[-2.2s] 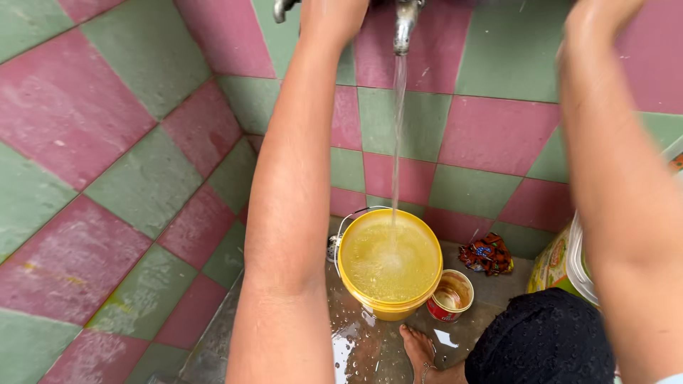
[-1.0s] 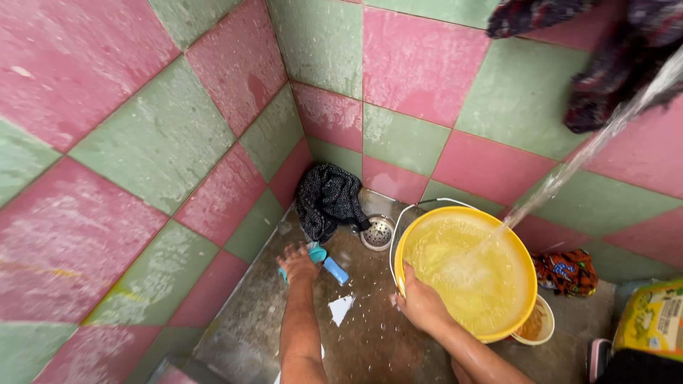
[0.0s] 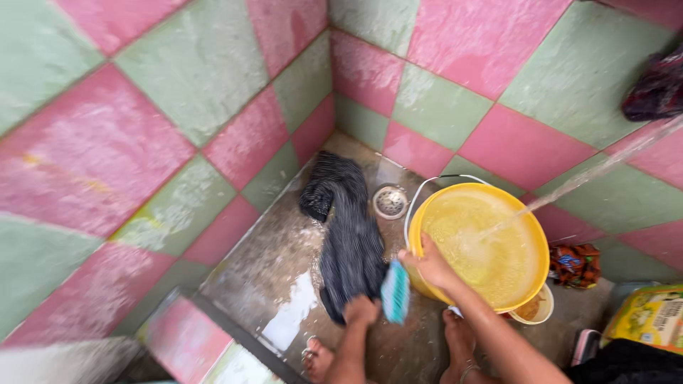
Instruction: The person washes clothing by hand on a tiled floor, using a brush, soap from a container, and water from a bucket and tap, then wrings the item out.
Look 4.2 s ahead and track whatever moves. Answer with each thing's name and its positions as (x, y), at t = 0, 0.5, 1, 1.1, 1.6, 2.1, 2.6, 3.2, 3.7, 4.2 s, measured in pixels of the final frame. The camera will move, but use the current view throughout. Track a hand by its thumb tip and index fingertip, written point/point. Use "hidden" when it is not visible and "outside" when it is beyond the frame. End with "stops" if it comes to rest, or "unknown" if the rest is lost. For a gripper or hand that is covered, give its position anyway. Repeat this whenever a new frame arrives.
black patterned cloth: (348, 235) (359, 282) (358, 279) (359, 283) (354, 313) (375, 327) (376, 324) (371, 338) (378, 278) (340, 154)
left hand: (381, 299)/(368, 299) (358, 256)/(357, 253) (349, 277)/(348, 260) (352, 290)/(347, 280) (312, 288)/(282, 282) (364, 258)/(357, 259) (386, 247)/(376, 238) (386, 272)/(380, 257) (314, 275)/(289, 266) (272, 208)/(210, 201)
right hand: (403, 248)/(413, 228) (438, 206)/(419, 210) (457, 212)/(448, 213) (449, 217)/(437, 220) (456, 221)/(450, 220) (468, 214)/(456, 211) (463, 216)/(457, 211) (389, 283)/(386, 257) (403, 234)/(411, 216) (455, 96)/(477, 86)

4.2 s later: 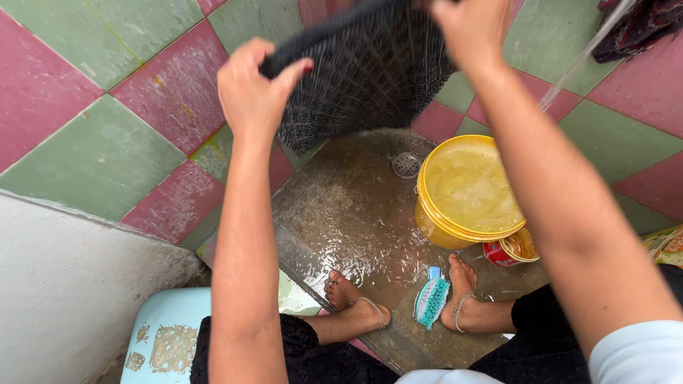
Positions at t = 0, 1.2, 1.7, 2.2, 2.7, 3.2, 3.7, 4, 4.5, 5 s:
black patterned cloth: (357, 75) (358, 198) stops
blue soap bar: (434, 273) (434, 273) (434, 273) (434, 273) (419, 252) (403, 230) (386, 207) (380, 214) (368, 212) hidden
left hand: (308, 61)/(272, 57) (435, 205)/(436, 203) (438, 187)/(442, 185) (423, 258)/(422, 259) (435, 265)/(440, 264) (429, 269)/(428, 269) (396, 212)/(394, 211) (390, 211)/(388, 203) (371, 203)/(367, 193) (363, 213)/(366, 209)
right hand: (434, 4)/outside (674, 31)/(677, 16) unknown

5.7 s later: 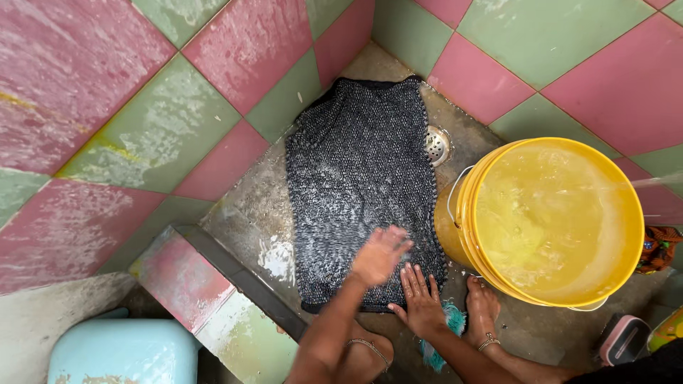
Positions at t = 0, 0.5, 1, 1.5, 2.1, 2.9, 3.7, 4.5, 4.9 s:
black patterned cloth: (361, 192) (355, 185) (359, 193) (359, 193) (359, 193) (345, 176) (362, 185) stops
teal scrub brush: (443, 336) (443, 336) (443, 336) (438, 346) (391, 266) (382, 194) (406, 279) (299, 167) (294, 169)
blue soap bar: hidden (352, 220) (329, 227) (308, 234) (262, 242) stops
left hand: (395, 253)/(404, 230) (388, 240)/(372, 214) (340, 229)/(348, 209) (308, 227)/(303, 224) (371, 260)/(374, 226) (355, 269)/(309, 227) (345, 264)/(325, 234) (321, 194)/(310, 176) (339, 200)/(329, 190)
right hand: (392, 303)/(406, 270) (391, 255)/(399, 225) (411, 312)/(415, 269) (460, 353)/(421, 329) (398, 288)/(393, 263) (360, 213)/(363, 192) (402, 292)/(404, 259) (392, 281)/(406, 252) (393, 280)/(417, 248)

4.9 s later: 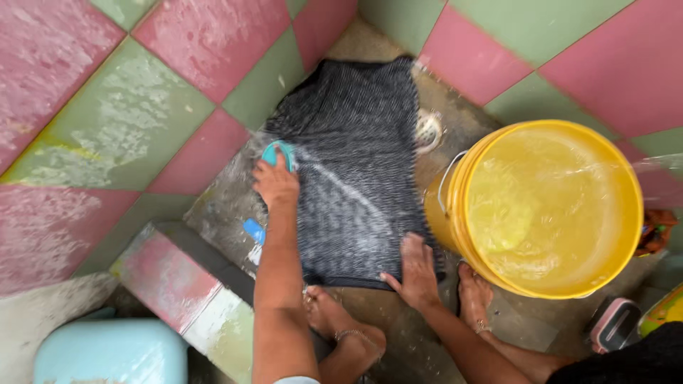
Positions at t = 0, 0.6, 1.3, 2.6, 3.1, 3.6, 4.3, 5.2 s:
black patterned cloth: (352, 176) (352, 176) (352, 176) (334, 213) (332, 206) (332, 215) (334, 232) (300, 225)
teal scrub brush: (279, 158) (391, 197) (281, 195) (271, 163) (312, 200) (306, 178) (290, 180) (393, 229)
left hand: (328, 189)/(316, 179) (379, 200)/(359, 175) (296, 203)/(288, 201) (300, 188)/(292, 174) (298, 202)/(290, 184) (323, 185)/(294, 167) (320, 190)/(307, 175) (382, 230)/(391, 216)
right hand: (384, 270)/(408, 237) (396, 279)/(425, 246) (389, 272)/(397, 241) (366, 273)/(375, 233) (363, 273)/(373, 233) (367, 252)/(365, 237) (390, 265)/(389, 257) (372, 282)/(378, 245)

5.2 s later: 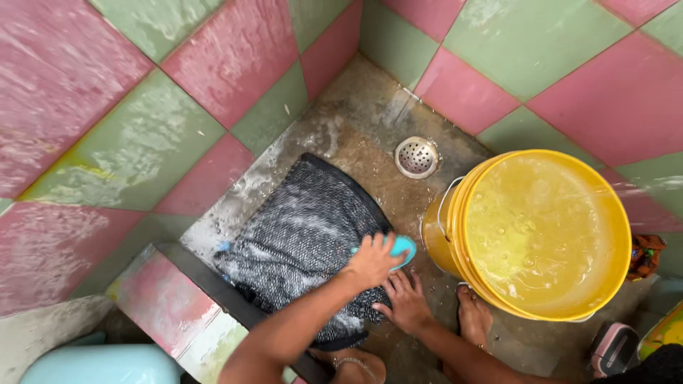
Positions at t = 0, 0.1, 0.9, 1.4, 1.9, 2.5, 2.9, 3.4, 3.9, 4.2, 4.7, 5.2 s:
black patterned cloth: (304, 245) (307, 249) (310, 244) (303, 240) (302, 245) (305, 246) (323, 257) (308, 260) (344, 256) (351, 239) (352, 232) (360, 237)
teal scrub brush: (397, 251) (369, 215) (380, 218) (392, 217) (399, 231) (414, 252) (333, 136) stops
left hand: (383, 252)/(392, 238) (358, 227)/(360, 214) (352, 212)/(339, 196) (386, 206)/(361, 190) (383, 214)/(358, 198) (389, 213)/(361, 198) (294, 148)/(272, 144) (338, 204)/(344, 221) (347, 211)/(331, 208) (364, 217)/(356, 218) (355, 212)/(358, 219) (348, 212)/(329, 220)
right hand: (372, 304)/(378, 267) (375, 307)/(382, 271) (377, 304)/(388, 270) (374, 301)/(384, 267) (376, 306)/(383, 274) (373, 305)/(384, 272) (377, 298)/(386, 265) (360, 215)/(363, 227) (350, 215)/(363, 202) (371, 223)/(379, 214) (365, 220)/(366, 214) (361, 229)/(377, 213)

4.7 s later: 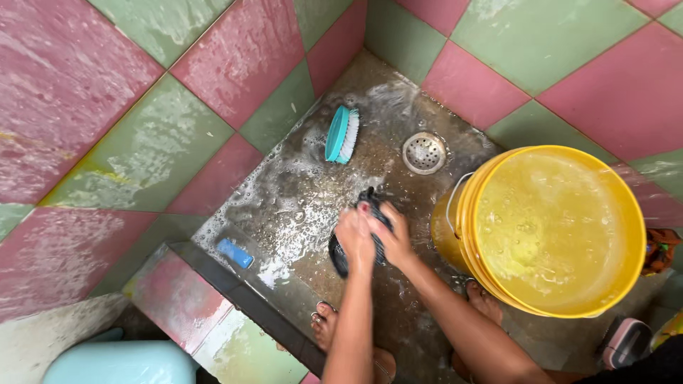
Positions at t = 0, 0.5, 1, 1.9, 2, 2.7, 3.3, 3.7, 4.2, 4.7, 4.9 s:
black patterned cloth: (361, 233) (369, 237) (377, 250) (375, 255) (372, 240) (363, 274) (358, 306) (368, 301) (364, 285) (359, 274) (363, 266)
left hand: (364, 214)/(366, 219) (356, 214)/(338, 222) (361, 225)/(342, 213) (381, 223)/(367, 228) (383, 230)/(373, 232) (369, 241)/(355, 239) (371, 264)/(363, 251) (384, 270)/(377, 272) (347, 229)/(348, 235) (350, 219)/(344, 216) (351, 211)/(359, 219)
right hand: (374, 221)/(374, 215) (370, 229)/(385, 213) (377, 244)/(394, 225) (377, 230)/(378, 232) (391, 237)/(386, 240) (383, 231)/(389, 229) (375, 272)/(375, 256) (389, 284)/(389, 267) (396, 243)/(394, 234) (366, 228)/(373, 218) (367, 207)/(368, 218)

